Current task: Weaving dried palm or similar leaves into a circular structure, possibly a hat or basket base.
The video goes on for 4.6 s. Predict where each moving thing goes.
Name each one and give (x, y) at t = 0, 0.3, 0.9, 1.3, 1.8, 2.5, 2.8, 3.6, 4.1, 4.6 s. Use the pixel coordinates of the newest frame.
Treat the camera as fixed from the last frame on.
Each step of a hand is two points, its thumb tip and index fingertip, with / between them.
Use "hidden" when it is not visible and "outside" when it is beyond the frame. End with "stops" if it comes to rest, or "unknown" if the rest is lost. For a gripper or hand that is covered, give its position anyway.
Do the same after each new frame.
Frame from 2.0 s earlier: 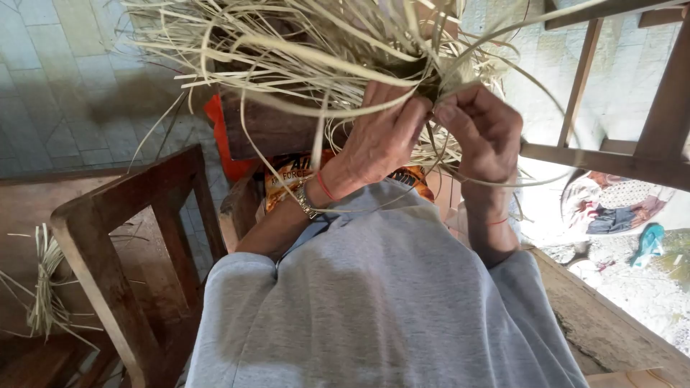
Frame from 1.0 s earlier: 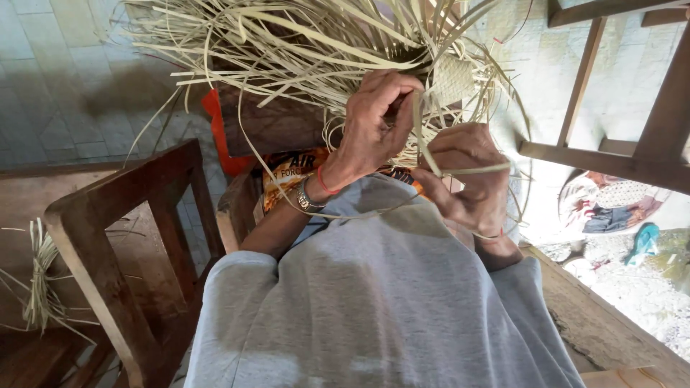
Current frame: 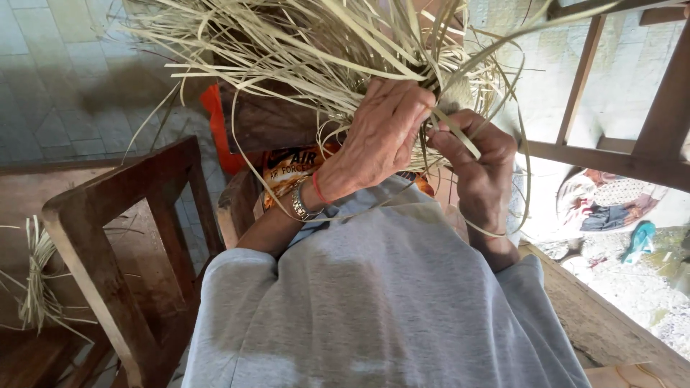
partly woven palm-leaf basket with loose strips: (437, 78) (418, 89) (414, 92) (416, 86) (423, 84) (429, 84) (429, 95) (415, 93) (414, 95) (415, 83)
left hand: (423, 111)/(435, 109) (414, 125)/(422, 125) (404, 126)/(414, 127) (412, 116)/(424, 113) (420, 105)/(430, 105) (430, 112)/(435, 109) (429, 132)/(435, 129) (405, 111)/(413, 111) (411, 114)/(412, 115) (421, 102)/(414, 86)
right hand: (436, 132)/(429, 133) (452, 112)/(447, 123) (429, 113)/(436, 99) (428, 118)/(428, 108) (428, 128)/(430, 123) (443, 138)/(436, 141) (478, 112)/(463, 102) (441, 157)/(444, 158) (509, 127)/(464, 119) (458, 106)/(450, 101)

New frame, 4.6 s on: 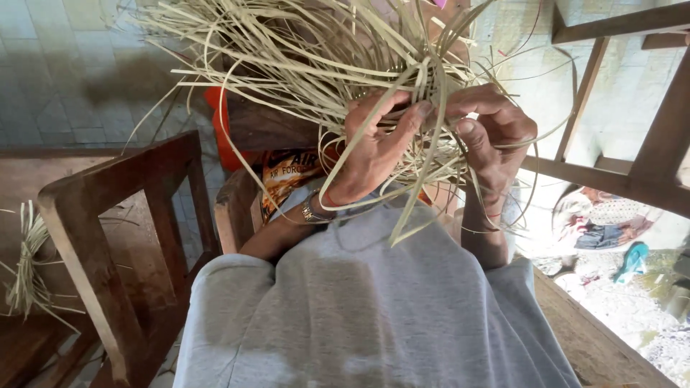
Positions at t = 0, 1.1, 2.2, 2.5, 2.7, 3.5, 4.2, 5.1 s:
partly woven palm-leaf basket with loose strips: (418, 93) (422, 87) (418, 92) (417, 98) (417, 98) (391, 110) (378, 103) (385, 105)
left hand: (423, 112)/(418, 95) (425, 91)/(419, 96) (423, 95)/(415, 97) (423, 105)/(403, 119) (428, 106)/(411, 121) (348, 145)/(348, 124) (332, 78)/(296, 38) (383, 97)/(379, 106)
right hand: (460, 117)/(452, 112) (502, 133)/(489, 134) (458, 148)/(489, 111) (645, 127)/(589, 118) (461, 162)/(447, 134) (425, 135)/(418, 116) (422, 127)/(416, 124) (450, 127)/(413, 87)

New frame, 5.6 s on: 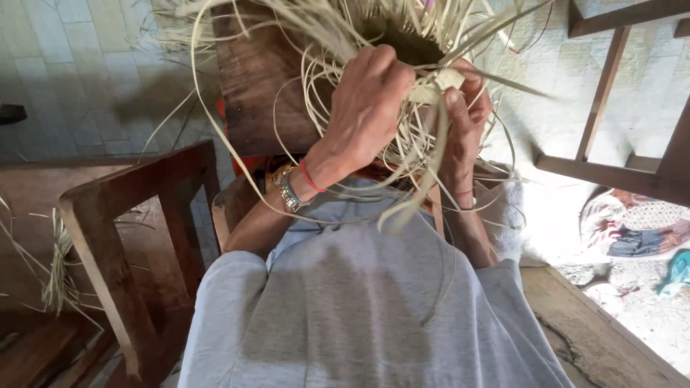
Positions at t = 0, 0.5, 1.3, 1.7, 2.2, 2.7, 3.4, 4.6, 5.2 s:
partly woven palm-leaf basket with loose strips: (410, 63) (418, 60) (411, 65) (410, 64) (412, 64) (411, 75) (397, 78) (404, 81) (409, 87)
left hand: (399, 80)/(401, 83) (397, 83)/(397, 89) (375, 99)/(403, 83) (405, 78)/(393, 77) (398, 87)/(405, 90) (407, 105)/(413, 105) (401, 113)/(413, 111) (395, 101)/(404, 94) (409, 108)/(413, 97)
right hand: (449, 91)/(451, 71) (555, 133)/(556, 127) (404, 115)/(408, 111) (413, 111)/(409, 113) (420, 116)/(420, 118) (419, 123)/(407, 125) (414, 115)/(411, 114) (407, 142)/(406, 130) (430, 129)/(424, 138)

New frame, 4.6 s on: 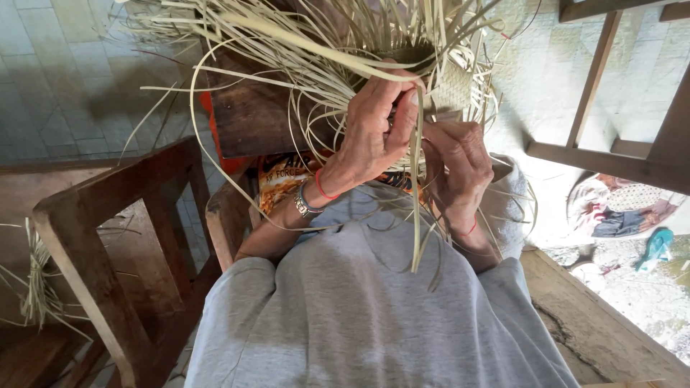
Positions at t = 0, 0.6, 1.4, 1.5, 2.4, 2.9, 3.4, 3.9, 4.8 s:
partly woven palm-leaf basket with loose strips: (423, 73) (426, 80) (416, 79) (418, 76) (419, 89) (408, 86) (407, 84) (408, 86) (408, 95)
left hand: (413, 96)/(422, 88) (423, 102)/(429, 90) (414, 108)/(428, 109) (413, 101)/(422, 105) (429, 131)/(424, 135) (412, 124)/(413, 129) (412, 118)/(417, 121) (408, 119)/(416, 111) (419, 122)/(419, 119)
right hand: (425, 140)/(423, 126) (451, 126)/(444, 136) (434, 118)/(433, 117) (414, 129)/(423, 127) (484, 125)/(469, 137) (430, 119)/(427, 109) (424, 127)/(427, 126) (423, 143)/(419, 139) (483, 141)/(475, 153)

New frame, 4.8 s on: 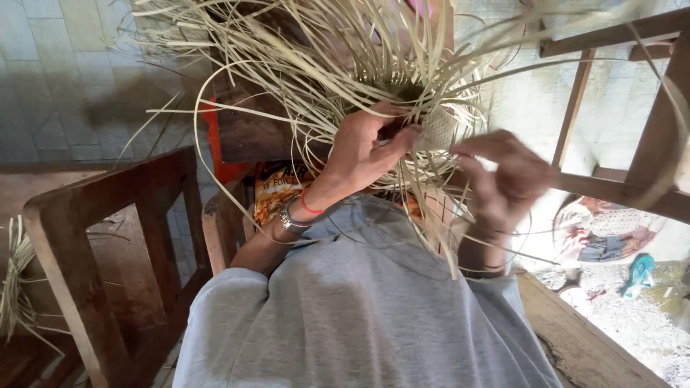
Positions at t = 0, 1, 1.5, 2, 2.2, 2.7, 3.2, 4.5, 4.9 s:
partly woven palm-leaf basket with loose strips: (408, 106) (407, 86) (409, 87) (415, 99) (412, 94) (406, 91) (408, 94) (413, 101) (418, 100)
left hand: (417, 131)/(417, 129) (407, 111)/(411, 103) (415, 112)/(419, 106) (420, 115)/(414, 116) (421, 114)/(391, 124) (429, 113)/(387, 121) (406, 118)/(393, 129) (397, 135)/(402, 125) (406, 130)/(415, 129)
right hand: (476, 149)/(469, 159) (410, 117)/(417, 99) (411, 124)/(423, 102) (483, 190)/(525, 140) (433, 145)/(433, 120) (426, 129)/(435, 112) (427, 131)/(425, 116) (418, 129)/(420, 127) (420, 150)/(422, 141)

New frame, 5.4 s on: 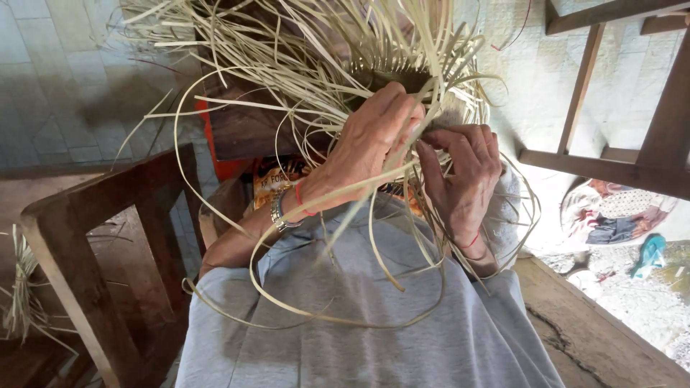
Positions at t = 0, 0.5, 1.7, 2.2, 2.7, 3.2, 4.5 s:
left hand: (417, 128)/(415, 125) (414, 131)/(423, 126) (418, 120)/(422, 115) (422, 145)/(420, 122) (414, 131)/(432, 122) (410, 125)/(429, 112) (406, 142)/(417, 133)
right hand: (417, 139)/(426, 139) (437, 136)/(431, 140) (436, 142)/(433, 142) (476, 162)/(463, 168) (437, 130)/(434, 130) (441, 151)/(433, 154) (421, 126)/(432, 110)

